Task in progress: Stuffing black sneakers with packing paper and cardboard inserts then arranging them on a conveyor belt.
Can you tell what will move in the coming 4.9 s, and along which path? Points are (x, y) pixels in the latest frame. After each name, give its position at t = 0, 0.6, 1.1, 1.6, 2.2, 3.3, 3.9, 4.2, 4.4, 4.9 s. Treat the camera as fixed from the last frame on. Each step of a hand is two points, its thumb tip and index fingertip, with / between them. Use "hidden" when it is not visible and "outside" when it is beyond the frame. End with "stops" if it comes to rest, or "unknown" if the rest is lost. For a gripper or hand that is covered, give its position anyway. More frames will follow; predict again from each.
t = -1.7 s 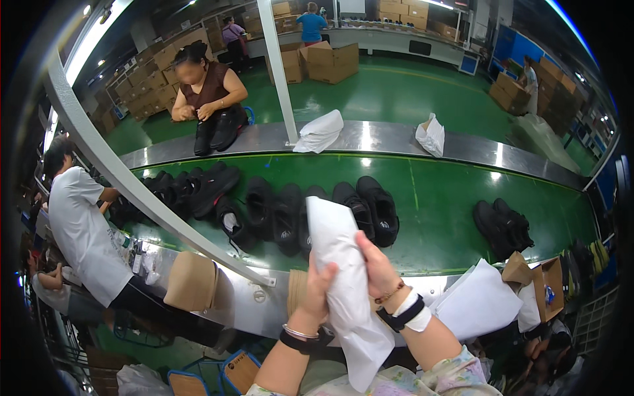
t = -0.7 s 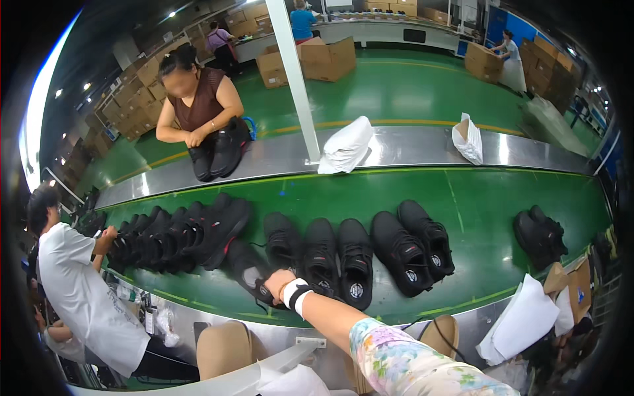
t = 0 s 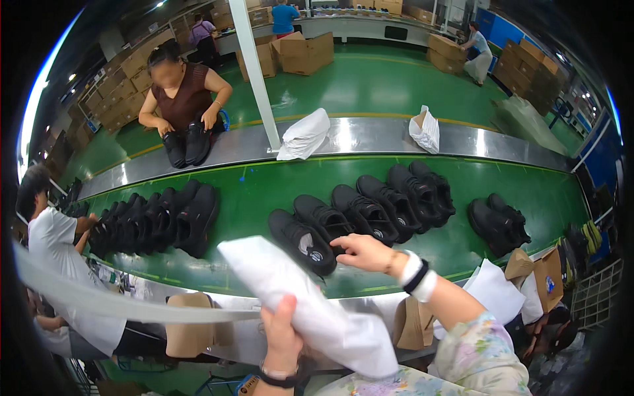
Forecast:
white paper-wrapped insert: (305, 305) (312, 256) (303, 253) (300, 261) (308, 271) (366, 241) (309, 227) (307, 229) (308, 233) (298, 230)
black sneaker: (325, 221) (325, 221) (325, 221) (325, 221) (325, 221) (325, 221) (301, 212) (292, 211) (291, 211) (293, 225)
left hand: (292, 298)/(288, 275) (270, 234)/(287, 224) (279, 248)/(301, 228) (283, 259)/(302, 239) (303, 262)/(309, 258) (293, 201)/(294, 201) (307, 217)/(302, 213) (303, 218)/(296, 214) (304, 221)/(299, 218) (291, 223)/(285, 211)
right hand: (344, 259)/(335, 246) (351, 271)/(348, 267) (337, 260)/(341, 252) (348, 250)/(333, 247) (325, 296)/(348, 255) (388, 259)/(398, 247) (311, 239)/(314, 223) (314, 247)/(313, 241) (310, 250)/(311, 249) (348, 239)/(351, 224)

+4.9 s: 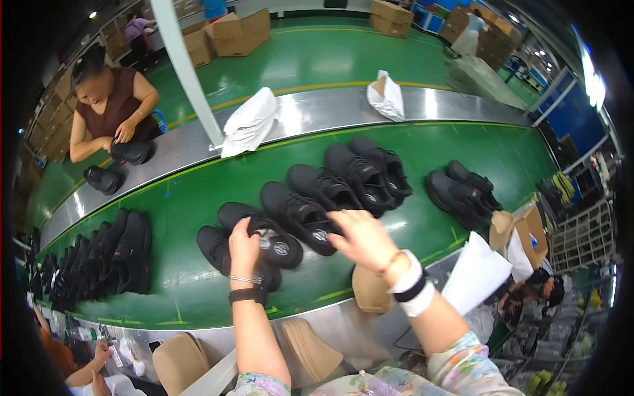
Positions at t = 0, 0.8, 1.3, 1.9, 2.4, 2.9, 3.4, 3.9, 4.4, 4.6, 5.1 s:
black sneaker: (262, 235) (268, 251) stops
brown cardboard insert: hidden (389, 296) (384, 316) (451, 309) hidden hidden hidden hidden hidden hidden hidden
white packing paper sheet: hidden (483, 281) (483, 281) (480, 279) (488, 292) (470, 312) (464, 311) (472, 310) (482, 309) (485, 280) (476, 318)
left hand: (258, 231)/(248, 217) (390, 297)/(392, 300) (376, 319)/(378, 319) (442, 299)/(444, 302) (444, 286)/(447, 284) (453, 291)/(455, 284) (450, 287)/(448, 284) (440, 278)/(436, 271) (460, 276)/(457, 266) (443, 274)/(428, 265) (455, 302)/(445, 283)
right hand: (331, 243)/(332, 223) (395, 311)/(403, 291) (391, 304)/(397, 286) (453, 281)/(459, 269) (468, 321)/(468, 306) (462, 302)/(469, 283) (464, 295)/(461, 294) (499, 262)/(513, 250) (473, 315)/(458, 280) (467, 296)/(488, 261) (482, 278)/(464, 280)

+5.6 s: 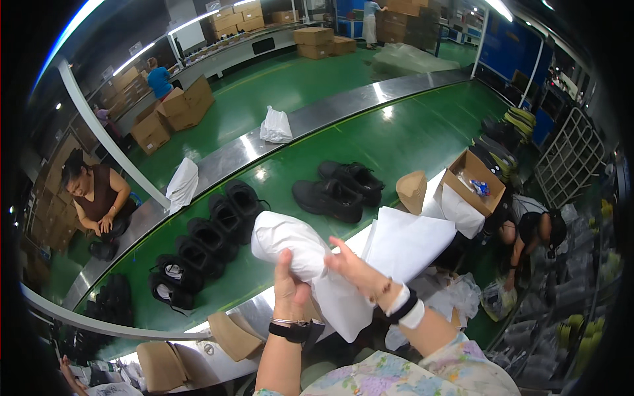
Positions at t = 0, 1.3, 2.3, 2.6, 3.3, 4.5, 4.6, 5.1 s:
black sneaker: (199, 256) (199, 256) (199, 256) (199, 256) (203, 262) (171, 256) stops
black sneaker: (212, 241) (212, 241) (212, 241) (212, 241) (212, 241) (200, 243) (199, 243) (192, 245)
white packing paper sheet: (307, 267) (278, 263) (266, 262) (252, 295) (208, 226) (199, 249) (197, 249) (192, 248)
stack of rounded cardboard inserts: (297, 308) (297, 308) (297, 308) (297, 308) (297, 308) (297, 308) (297, 308) (288, 288)
left hand: (289, 250)/(298, 239) (268, 267)/(280, 252) (261, 264)/(273, 255) (208, 285)/(221, 272) (198, 258)/(193, 259) (197, 244)/(193, 242) (195, 245)/(192, 242) (193, 251)/(191, 246)
right hand: (328, 252)/(329, 241) (317, 249)/(309, 247) (289, 292)/(302, 257) (282, 314)/(284, 282) (232, 232)/(238, 224) (207, 259)/(211, 247) (204, 258)/(210, 244) (201, 258)/(203, 259)

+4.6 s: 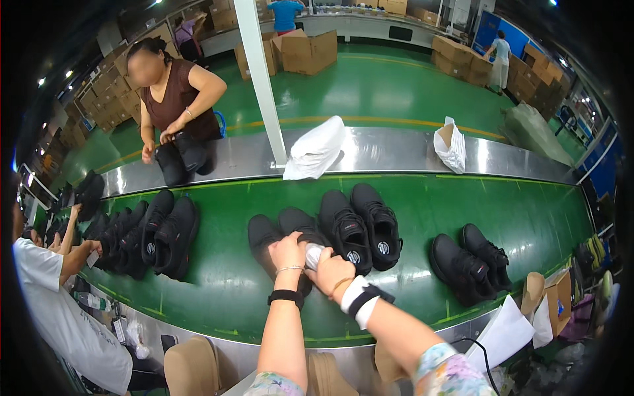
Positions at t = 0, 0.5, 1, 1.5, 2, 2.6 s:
black sneaker: (266, 243) (266, 243) (267, 250) (277, 269) stops
black sneaker: (304, 236) (297, 237) (304, 251) stops
stack of rounded cardboard inserts: (388, 363) (397, 344) (406, 323) (408, 351) (399, 381) (408, 382)
left hand: (305, 242)/(299, 234) (297, 248)/(296, 239) (296, 281)/(282, 273) (315, 314)/(307, 302) (305, 365)/(302, 362) (313, 366)/(318, 364)
right hand: (316, 269)/(332, 254) (305, 261)/(305, 262) (392, 348)/(404, 322) (439, 361)/(424, 357) (415, 386)/(426, 369) (326, 379)/(321, 364)

